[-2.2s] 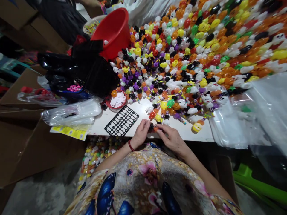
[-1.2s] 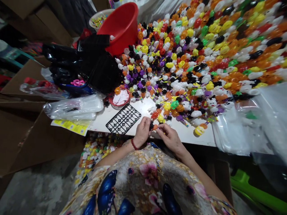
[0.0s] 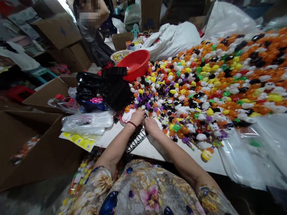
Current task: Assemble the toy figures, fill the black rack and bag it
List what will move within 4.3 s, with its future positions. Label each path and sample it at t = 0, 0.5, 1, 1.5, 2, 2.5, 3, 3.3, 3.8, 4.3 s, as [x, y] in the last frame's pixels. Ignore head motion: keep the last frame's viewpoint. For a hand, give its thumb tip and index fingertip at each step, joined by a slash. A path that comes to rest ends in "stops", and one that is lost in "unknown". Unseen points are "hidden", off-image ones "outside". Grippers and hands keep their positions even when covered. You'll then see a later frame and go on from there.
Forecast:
black toy head: hidden [151, 125] [156, 138] [157, 146] hidden hidden hidden hidden hidden hidden
white-topped toy stick: hidden [161, 130] [163, 142] [162, 147] hidden hidden hidden hidden hidden hidden
orange toy head: [127, 109] [127, 109] [127, 109] [127, 109] [127, 109] [127, 109] [136, 116] [142, 121] [156, 133] [160, 140]
left hand: [144, 115]/[145, 115] [152, 127]/[152, 123] [158, 140]/[159, 136] [159, 140]/[157, 146] [140, 116]/[142, 116] [144, 121]/[146, 121] [129, 110]/[130, 108] [129, 112]/[129, 108] [157, 132]/[156, 131] [161, 137]/[160, 139]
right hand: [145, 122]/[143, 122] [163, 132]/[159, 125] [166, 143]/[160, 139] [161, 145]/[161, 147] [151, 118]/[151, 117] [155, 120]/[153, 119] [171, 141]/[169, 132] [167, 141]/[163, 134] [168, 143]/[163, 135] [167, 146]/[161, 139]

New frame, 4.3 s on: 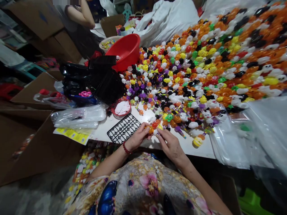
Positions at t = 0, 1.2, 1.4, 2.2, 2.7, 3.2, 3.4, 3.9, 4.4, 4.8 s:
orange-topped toy stick: hidden [157, 118] [160, 121] [163, 127] [167, 123] [163, 132] [163, 133] [177, 122] hidden hidden
white toy head: hidden hidden hidden hidden [155, 118] [155, 127] [156, 128] [170, 115] hidden hidden
orange-topped toy stick: hidden hidden hidden hidden hidden hidden hidden hidden [152, 110] [164, 122]
left hand: [151, 127]/[151, 129] [153, 113]/[154, 114] [149, 101]/[150, 103] [155, 94]/[155, 93] [160, 121]/[159, 118] [160, 129]/[157, 128] [160, 128]/[157, 131] [155, 118]/[156, 120] [153, 113]/[153, 111] [152, 93]/[152, 94]
right hand: [158, 135]/[152, 129] [158, 122]/[156, 111] [162, 125]/[159, 114] [164, 130]/[161, 121] [168, 127]/[166, 118] [167, 134]/[161, 128] [165, 133]/[163, 132] [180, 122]/[179, 120] [162, 125]/[160, 115] [165, 125]/[164, 113]

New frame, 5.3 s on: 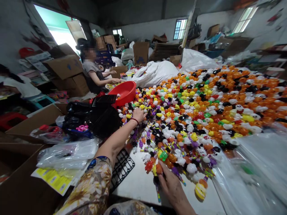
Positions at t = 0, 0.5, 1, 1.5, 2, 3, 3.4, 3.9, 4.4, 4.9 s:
orange-topped toy stick: [159, 169] [161, 166] [159, 153] [158, 162] [156, 169] hidden hidden hidden hidden hidden
yellow toy head: hidden hidden [150, 149] [150, 159] [152, 167] [175, 145] stops
black-topped toy stick: hidden hidden hidden hidden hidden [153, 147] [155, 158] [158, 155] [160, 159] [158, 164]
yellow toy head: hidden hidden hidden hidden hidden hidden hidden [151, 148] [151, 155] [153, 161]
left hand: [146, 113]/[143, 113] [149, 114]/[149, 112] [151, 152]/[154, 147] [154, 158]/[155, 158] [150, 154]/[149, 165] [149, 137]/[151, 138] [130, 117]/[131, 115] [151, 145]/[152, 145] [154, 155]/[154, 151] [157, 159]/[154, 161]
right hand: [161, 173]/[156, 159] [162, 172]/[158, 159] [162, 160]/[158, 146] [161, 167]/[156, 155] [155, 169]/[153, 171] [156, 155]/[153, 142] [158, 163]/[154, 150] [159, 160]/[156, 147] [162, 163]/[157, 156] [157, 166]/[157, 170]

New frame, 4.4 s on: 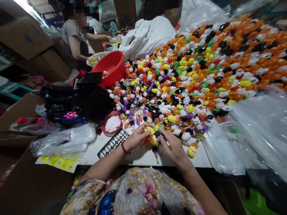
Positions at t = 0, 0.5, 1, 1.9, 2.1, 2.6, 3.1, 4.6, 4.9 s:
yellow toy head: [149, 131] [151, 136] [172, 120] stops
purple-topped toy stick: hidden hidden hidden [151, 139] [153, 137] [155, 132] [156, 130] [155, 143] hidden
white toy head: hidden hidden hidden hidden hidden [141, 116] [145, 123] [149, 140] hidden
left hand: [152, 131]/[152, 127] [155, 134]/[152, 136] [126, 109]/[125, 106] [121, 97]/[118, 95] [122, 93]/[121, 95] [142, 110]/[142, 112] [145, 123]/[144, 121] [152, 139]/[151, 141] [134, 132]/[133, 131]
right hand: [160, 137]/[155, 131] [156, 139]/[155, 142] [171, 125]/[171, 118] [153, 140]/[148, 130] [156, 140]/[150, 129] [156, 135]/[153, 125] [159, 135]/[155, 126] [156, 140]/[155, 142] [168, 126]/[169, 118]

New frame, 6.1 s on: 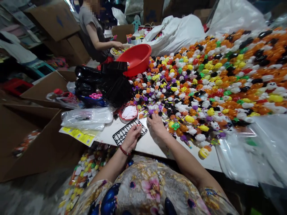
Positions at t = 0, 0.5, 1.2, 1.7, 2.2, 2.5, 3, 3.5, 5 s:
black plastic grid rack: [126, 133] [126, 133] [126, 133] [126, 133] [126, 133] [126, 133] [126, 133] [131, 133] [148, 142]
white ghost toy figure: hidden [137, 133] [137, 140] [142, 144] [143, 147] [143, 147] [146, 149] [154, 145] [157, 123]
white-topped toy stick: hidden hidden [145, 139] [149, 146] [149, 148] [148, 148] [151, 152] hidden hidden
left hand: [142, 126]/[139, 127] [139, 132]/[136, 132] [137, 136]/[137, 139] [143, 139]/[142, 145] [145, 141]/[143, 148] [145, 141]/[142, 149] [146, 141]/[144, 149] [134, 145]/[132, 136] [139, 146]/[139, 139]
right hand: [151, 121]/[147, 119] [144, 120]/[142, 116] [148, 141]/[144, 137] [152, 148]/[147, 145] [152, 149]/[148, 147] [151, 149]/[149, 149] [149, 152]/[148, 153] [164, 147]/[160, 143] [156, 134]/[153, 133]

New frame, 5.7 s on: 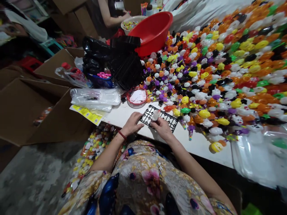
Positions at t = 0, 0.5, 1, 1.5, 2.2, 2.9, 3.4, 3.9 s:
white ghost toy figure: [156, 115] [146, 113] [141, 117] stops
yellow and black toy figure: [177, 113] [177, 113] [177, 113] [177, 113] [148, 110] [144, 111] stops
red and orange toy figure: [170, 108] [170, 108] [170, 108] [170, 108] [170, 108] [170, 108] [170, 108] [159, 105]
right hand: [150, 122]/[151, 123] [142, 117]/[142, 116] [142, 120]/[140, 119] [178, 122]/[177, 121] [145, 115]/[145, 114] [149, 116]/[146, 114] [171, 108]/[170, 108] [160, 110]/[159, 109]

